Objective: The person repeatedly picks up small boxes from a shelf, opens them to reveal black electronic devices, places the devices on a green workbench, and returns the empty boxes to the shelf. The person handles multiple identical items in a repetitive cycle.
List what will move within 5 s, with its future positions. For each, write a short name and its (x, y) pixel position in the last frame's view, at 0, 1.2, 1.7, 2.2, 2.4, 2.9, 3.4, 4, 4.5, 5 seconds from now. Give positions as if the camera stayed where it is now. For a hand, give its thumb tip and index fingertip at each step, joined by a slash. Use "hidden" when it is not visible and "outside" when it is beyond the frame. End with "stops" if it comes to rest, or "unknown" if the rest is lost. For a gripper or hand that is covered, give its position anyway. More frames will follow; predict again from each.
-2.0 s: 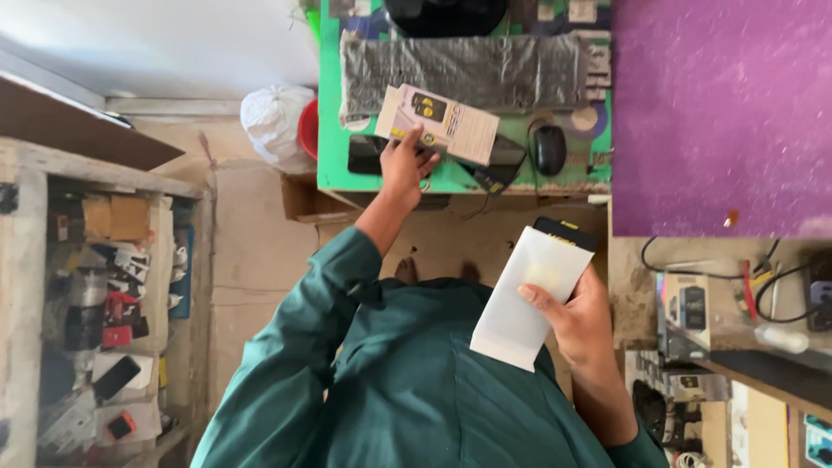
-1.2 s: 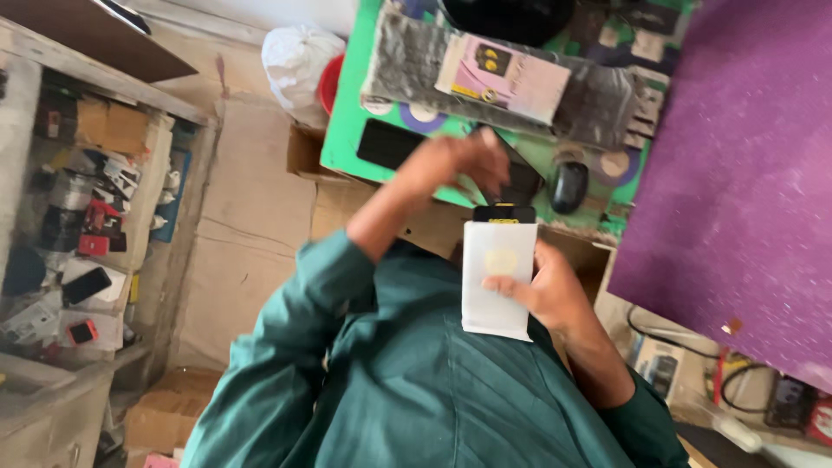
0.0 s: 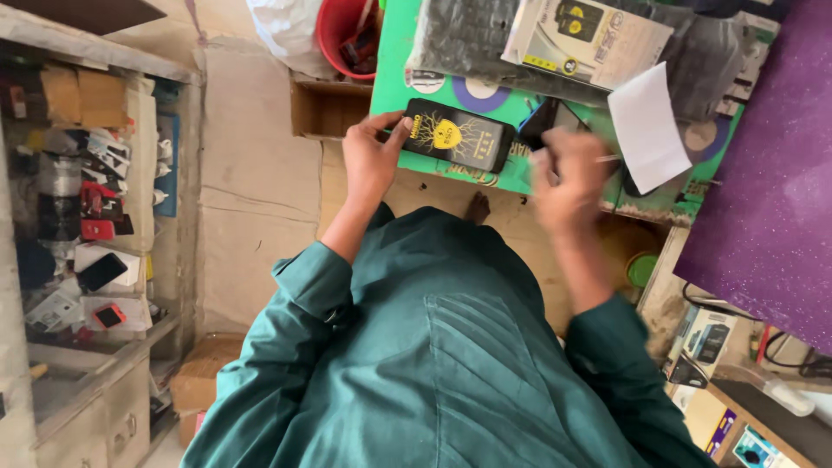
right hand: (541, 154)/(550, 137) (498, 173)/(511, 156) (502, 178)/(515, 159) (500, 183)/(514, 163) (501, 183)/(513, 164) (503, 177)/(517, 159) (501, 172)/(518, 154) stops

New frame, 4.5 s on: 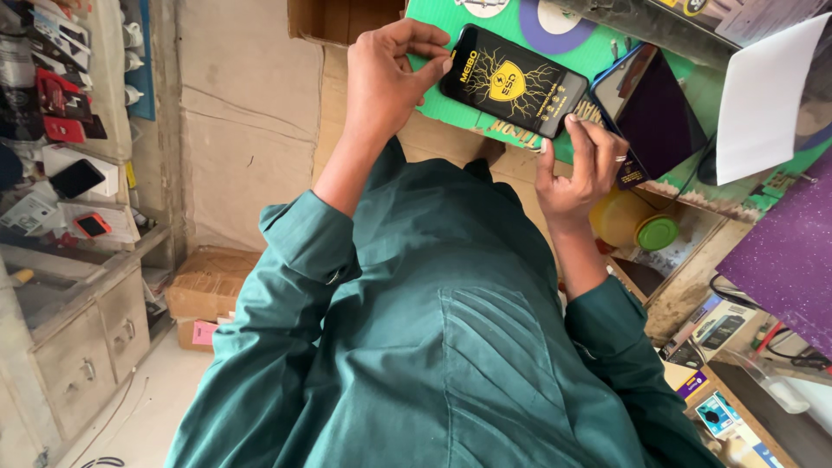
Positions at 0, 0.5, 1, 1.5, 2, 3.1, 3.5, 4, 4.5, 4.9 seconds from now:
white paper sleeve: (766, 101) (766, 101) (766, 101) (766, 101) (766, 101) (766, 101) (755, 64) (641, 169) (514, 185) (467, 166)
black and yellow screen protector: (512, 81) (519, 79) (515, 80) (511, 77) (509, 72) (516, 68) (507, 105) (568, 202) (689, 140) (720, 3)
left hand: (446, 60)/(443, 41) (453, 60)/(450, 41) (449, 59)/(444, 40) (446, 57)/(441, 38) (442, 50)/(437, 30) (485, 59)/(481, 26) (466, 26)/(478, 34) (572, 151)/(587, 138) (493, 137)/(437, 45) (482, 148)/(471, 117)
right hand: (547, 136)/(571, 116) (553, 137)/(576, 116) (547, 135)/(572, 115) (545, 133)/(570, 112) (542, 129)/(579, 103) (555, 128)/(583, 101) (717, 71)/outside (617, 162)/(628, 127) (718, 130)/(767, 87) (727, 26)/outside

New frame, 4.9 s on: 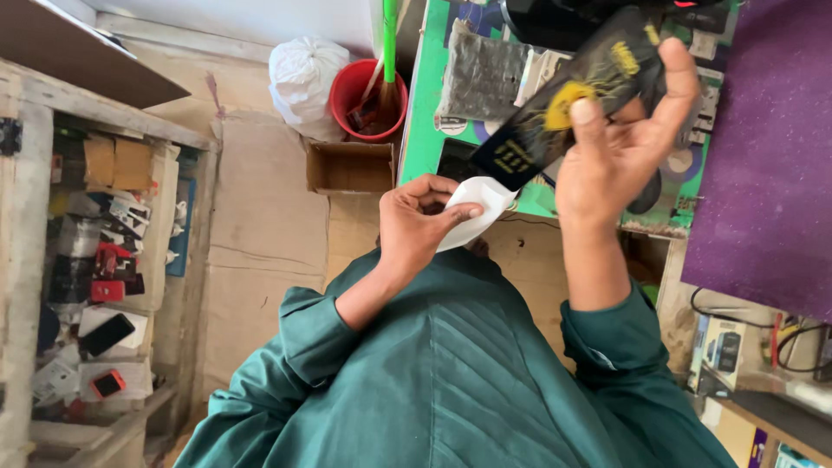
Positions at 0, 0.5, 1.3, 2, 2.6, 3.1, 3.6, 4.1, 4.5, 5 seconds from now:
holographic screen protector box: (539, 73) (539, 73) (539, 73) (560, 86) (542, 195) (584, 412) outside outside outside outside
white paper sleeve: (473, 211) (457, 218) (566, 207) (514, 183) (555, 254) (745, 383) outside outside outside outside
black and yellow screen protector: (568, 103) (538, 124) (560, 146) hidden hidden hidden hidden hidden hidden hidden
left hand: (478, 209)/(466, 194) (456, 205)/(458, 192) (549, 158)/(545, 165) (477, 144)/(490, 136) (546, 227)/(546, 222) (614, 413)/(606, 351) outside outside outside outside
right hand: (574, 109)/(667, 55) (546, 123)/(628, 80) (563, 173)/(583, 134) (571, 135)/(604, 43) (578, 253)/(575, 237) (771, 391)/outside outside outside outside outside

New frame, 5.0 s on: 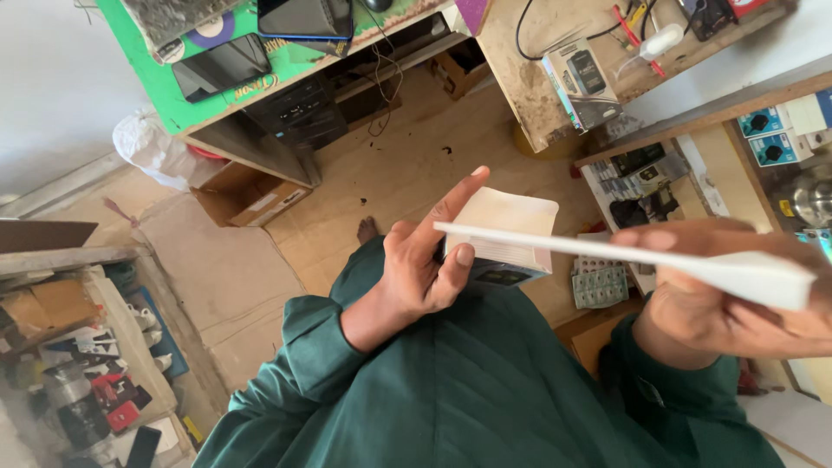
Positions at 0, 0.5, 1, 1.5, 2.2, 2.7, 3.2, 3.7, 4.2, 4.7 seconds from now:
holographic screen protector box: (501, 257) (479, 258) (472, 293) (439, 306) (350, 301) (432, 299) (549, 281) (532, 163) (562, 35) (586, 20)
white paper sleeve: (630, 255) (626, 271) (547, 238) (442, 265) hidden hidden hidden hidden hidden hidden
left hand: (469, 241)/(471, 176) (437, 260)/(448, 184) (433, 281)/(438, 213) (397, 254)/(405, 191) (349, 222)/(363, 223) (439, 222)/(449, 229) (541, 222)/(542, 209) (509, 147)/(500, 144) (554, 4)/outside (586, 202)/(595, 201)
right hand: (686, 257)/(685, 233) (695, 294)/(673, 263) (597, 243)/(615, 218) (467, 304)/(477, 268) (394, 243)/(411, 229) (491, 240)/(486, 243) (568, 240)/(569, 220) (559, 217)/(559, 192) (599, 252)/(602, 240) (601, 252)/(599, 246)

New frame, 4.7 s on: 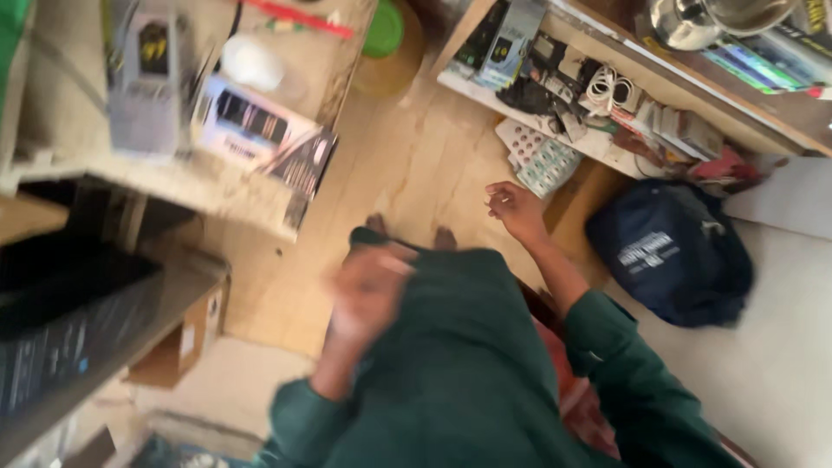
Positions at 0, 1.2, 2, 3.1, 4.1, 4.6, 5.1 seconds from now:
holographic screen protector box: hidden hidden hidden hidden hidden (475, 109) (467, 146)
left hand: (371, 272)/(382, 260) (439, 120)/(444, 118) (443, 157)/(448, 156) (486, 87)/(489, 81) unknown
right hand: (490, 198)/(485, 189) (434, 92)/(473, 71) (460, 97)/(478, 74) (490, 85)/(491, 75) (495, 80)/(491, 76) (480, 106)/(475, 104) (473, 167)/(471, 168)

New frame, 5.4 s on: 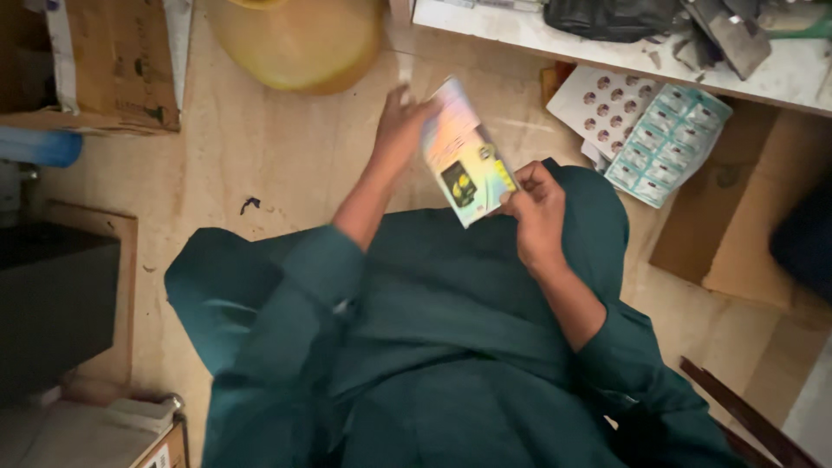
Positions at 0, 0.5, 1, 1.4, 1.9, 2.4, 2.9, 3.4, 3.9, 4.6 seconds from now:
holographic screen protector box: (465, 153) (415, 201) (415, 192) (423, 195) (378, 274) (427, 326) (428, 326) (421, 321) (419, 331) (390, 262)
white paper sleeve with screen protector: hidden hidden hidden hidden hidden hidden hidden hidden (417, 268) (459, 70)
left hand: (440, 92)/(413, 72) (348, 157)/(359, 192) (333, 157)/(357, 184) (343, 174)/(363, 187) (306, 311)/(313, 282) (381, 277)/(459, 286) (401, 300)/(453, 301) (376, 327)/(444, 293) (366, 339)/(449, 297) (350, 262)/(432, 203)
right hand: (506, 193)/(510, 185) (474, 217)/(471, 190) (475, 198)/(483, 189) (506, 185)/(501, 180) (452, 240)/(436, 228) (461, 256)/(437, 242) (459, 273)/(446, 253) (431, 267)/(438, 252) (434, 278)/(436, 252) outside

